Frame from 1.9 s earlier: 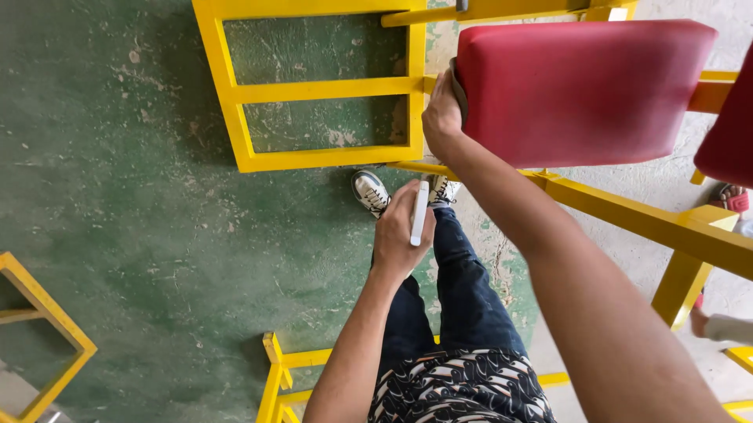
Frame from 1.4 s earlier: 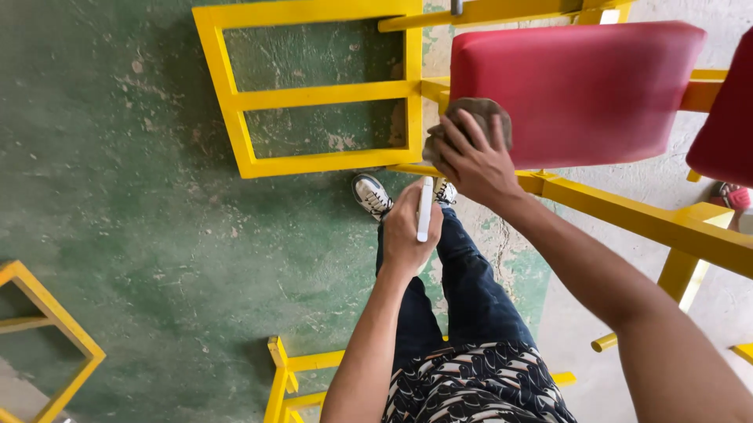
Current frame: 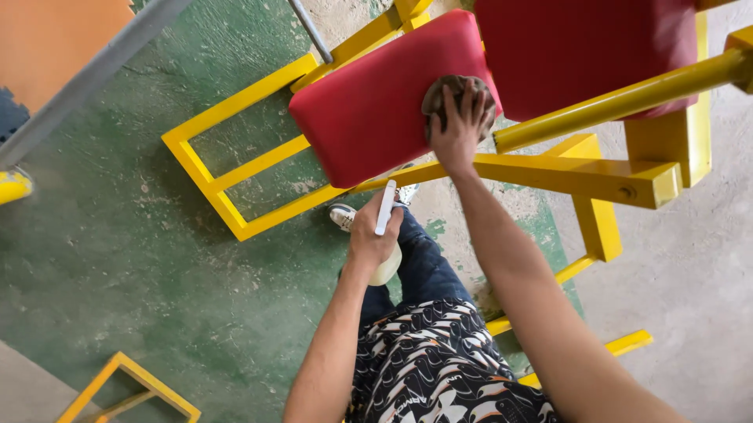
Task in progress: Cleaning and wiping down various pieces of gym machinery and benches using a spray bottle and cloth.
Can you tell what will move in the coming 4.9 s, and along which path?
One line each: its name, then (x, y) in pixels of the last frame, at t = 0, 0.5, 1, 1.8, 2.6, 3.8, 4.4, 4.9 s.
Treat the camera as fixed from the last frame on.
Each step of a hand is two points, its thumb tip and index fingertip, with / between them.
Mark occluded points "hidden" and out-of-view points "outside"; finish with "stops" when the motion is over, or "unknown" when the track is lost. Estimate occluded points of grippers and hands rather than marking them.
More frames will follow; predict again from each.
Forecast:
spray bottle with white trigger: (384, 241) (415, 214) (419, 174) (339, 122) (280, 119) (381, 192) (459, 202) (446, 163)
brown-gray cleaning cloth: (458, 103) (470, 162) (465, 130) (427, 42) (326, 64) (447, 133) (523, 177) (668, 126)
left hand: (398, 208)/(395, 194) (434, 187)/(429, 178) (428, 169)/(431, 141) (361, 103)/(366, 78) (292, 86)/(290, 74) (399, 164)/(394, 137) (495, 169)/(494, 156) (492, 133)/(492, 124)
right hand: (429, 122)/(437, 92) (474, 152)/(486, 130) (485, 118)/(485, 115) (388, 52)/(402, 21) (299, 103)/(286, 86) (435, 147)/(450, 117) (524, 193)/(531, 157) (669, 159)/(710, 107)

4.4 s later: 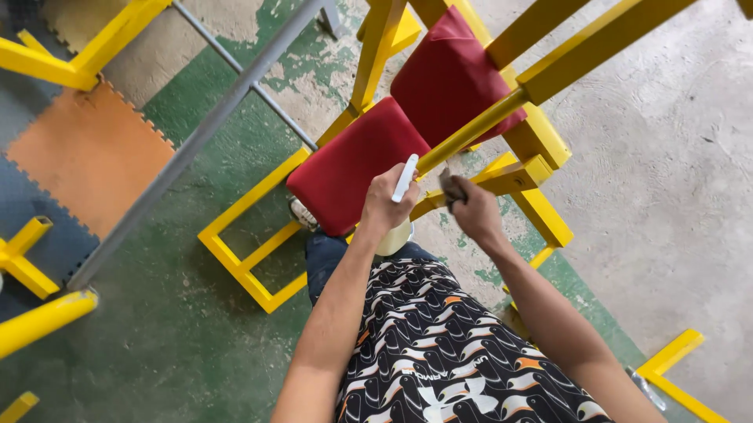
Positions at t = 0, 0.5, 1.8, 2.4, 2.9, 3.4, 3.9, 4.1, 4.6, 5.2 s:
spray bottle with white trigger: (399, 209) (376, 183) (404, 178) (376, 174) (371, 180) (378, 173) (421, 183) (432, 186) (418, 191) (414, 214)
brown-gray cleaning cloth: (452, 188) (496, 130) (456, 24) (423, 50) (407, 105) (418, 68) (466, 60) (492, 110) (453, 173) (476, 221)
left hand: (413, 182)/(413, 175) (396, 159)/(397, 155) (416, 148)/(409, 135) (385, 145)/(379, 130) (378, 158)/(371, 141) (387, 146)/(378, 129) (435, 156)/(430, 140) (446, 163)/(443, 148) (441, 171)/(439, 154) (445, 210)/(458, 189)
right hand: (456, 199)/(453, 173) (506, 148)/(511, 114) (412, 67)/(412, 46) (413, 96)/(413, 78) (408, 127)/(401, 111) (417, 107)/(415, 94) (462, 97)/(438, 78) (501, 127)/(487, 102) (460, 143)/(462, 140) (477, 203)/(474, 198)

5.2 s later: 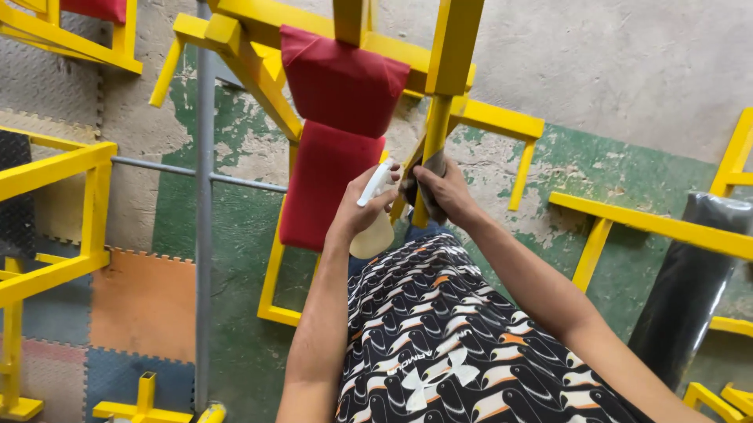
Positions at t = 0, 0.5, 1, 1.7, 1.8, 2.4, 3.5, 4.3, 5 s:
spray bottle with white trigger: (373, 213) (450, 192) (448, 178) (419, 186) (403, 191) (334, 218) (368, 162) (358, 170) (378, 166)
brown-gray cleaning cloth: (427, 183) (490, 165) (469, 150) (484, 136) (465, 138) (359, 78) (365, 78) (376, 73) (395, 50)
left hand: (395, 193)/(396, 167) (477, 170)/(474, 149) (470, 156)/(465, 136) (438, 160)/(431, 142) (419, 164)/(411, 146) (341, 191)/(336, 172) (366, 128)/(358, 116) (358, 139)/(348, 127) (385, 135)/(376, 121)
right hand: (416, 170)/(413, 165) (477, 151)/(478, 148) (456, 137)/(463, 127) (470, 131)/(488, 123) (448, 130)/(465, 117) (354, 128)/(339, 72) (384, 112)/(355, 91) (384, 95)/(367, 65) (403, 49)/(395, 31)

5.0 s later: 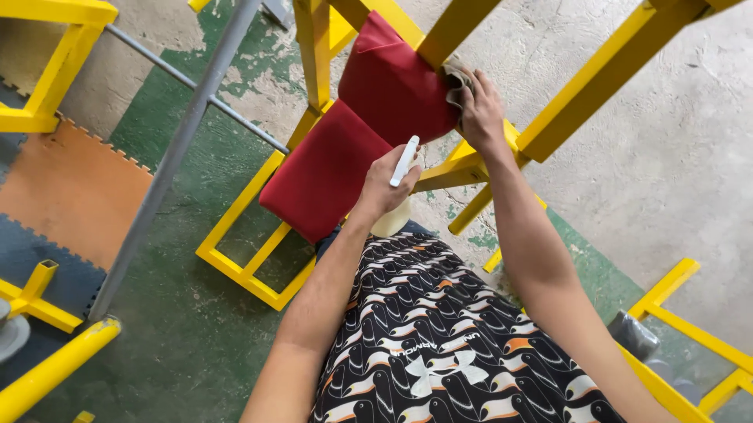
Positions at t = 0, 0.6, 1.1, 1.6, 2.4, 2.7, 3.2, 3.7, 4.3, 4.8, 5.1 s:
spray bottle with white trigger: (397, 190) (433, 194) (457, 207) (443, 205) (455, 206) (467, 204) (477, 198) (516, 172) (510, 167) stops
brown-gray cleaning cloth: (459, 86) (558, 166) (490, 184) (496, 181) (493, 200) (482, 182) (477, 184) (575, 157) (589, 71) (620, 27) (560, 103)
left hand: (418, 167)/(415, 148) (461, 183)/(459, 175) (471, 203)/(471, 195) (461, 197)/(460, 190) (475, 198)/(481, 184) (481, 198)/(488, 187) (497, 190)/(498, 179) (542, 157)/(536, 149) (532, 151)/(535, 115) (529, 153)/(531, 130) (529, 149)/(529, 128)
right hand: (468, 90)/(468, 68) (564, 175)/(557, 169) (486, 187)/(514, 174) (489, 187)/(517, 175) (483, 191)/(501, 185) (472, 173)/(488, 168) (474, 181)/(484, 160) (580, 162)/(595, 147) (550, 97)/(561, 60) (561, 59)/(581, 42) (525, 118)/(553, 92)

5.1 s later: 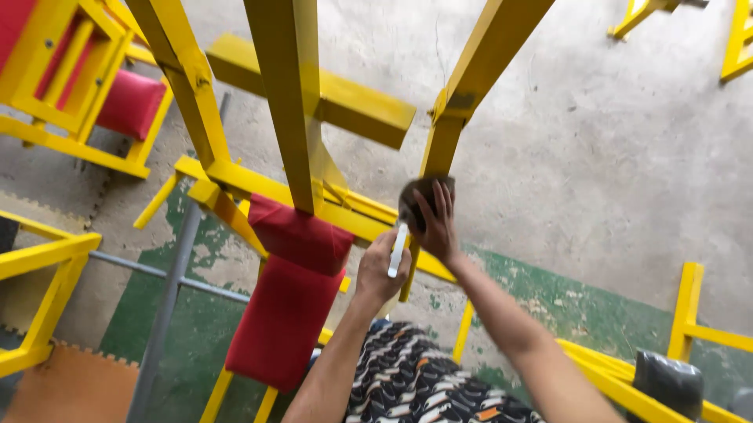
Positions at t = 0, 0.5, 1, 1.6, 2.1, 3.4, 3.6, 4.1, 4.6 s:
spray bottle with white trigger: (395, 263) (400, 264) (400, 269) (377, 280) (334, 301) (291, 311) (285, 313) (297, 295) (307, 289)
brown-gray cleaning cloth: (424, 201) (442, 175) (438, 147) (429, 153) (354, 222) (312, 175) (308, 178) (299, 143) (315, 170)
left hand: (403, 249)/(400, 232) (410, 252)/(406, 234) (411, 253)/(407, 236) (386, 261)/(382, 247) (341, 279)/(332, 260) (294, 284)/(287, 269) (291, 287)/(284, 270) (306, 271)/(296, 251) (316, 268)/(306, 249)
right hand: (406, 220)/(411, 197) (430, 179)/(454, 161) (423, 160)/(445, 134) (407, 174)/(409, 159) (357, 227)/(351, 208) (305, 207)/(287, 193) (309, 212)/(291, 199) (301, 181)/(278, 162) (313, 182)/(316, 150)

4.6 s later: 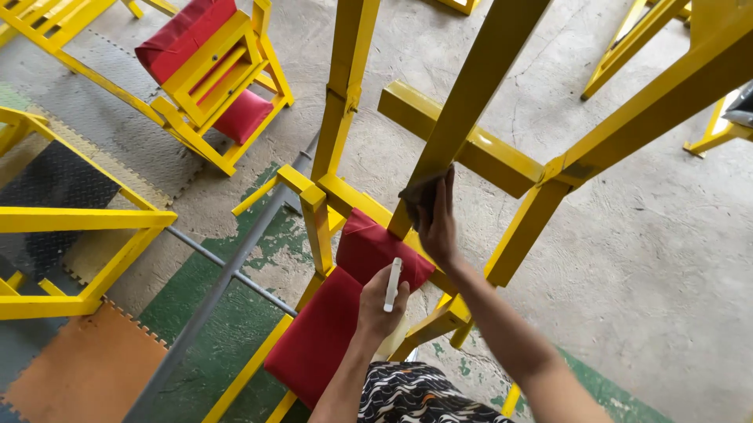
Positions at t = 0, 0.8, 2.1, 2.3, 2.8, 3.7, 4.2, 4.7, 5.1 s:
spray bottle with white trigger: (392, 301) (419, 298) (418, 278) (419, 278) (413, 288) (417, 290) (413, 287) (377, 328) (358, 338)
brown-gray cleaning cloth: (425, 197) (429, 210) (470, 211) (495, 184) (480, 165) (501, 169) (506, 181) (413, 265) (387, 249)
left hand: (405, 283)/(399, 264) (430, 278)/(424, 269) (432, 255)/(426, 242) (433, 255)/(428, 239) (427, 264)/(424, 248) (432, 266)/(426, 247) (426, 262)/(422, 245) (386, 303)/(378, 290) (361, 313)/(353, 304)
right hand: (417, 208)/(433, 181) (428, 214)/(443, 187) (472, 231)/(470, 198) (493, 215)/(482, 187) (471, 163)/(479, 126) (489, 176)/(488, 143) (495, 196)/(472, 166) (424, 273)/(413, 253) (379, 263)/(362, 242)

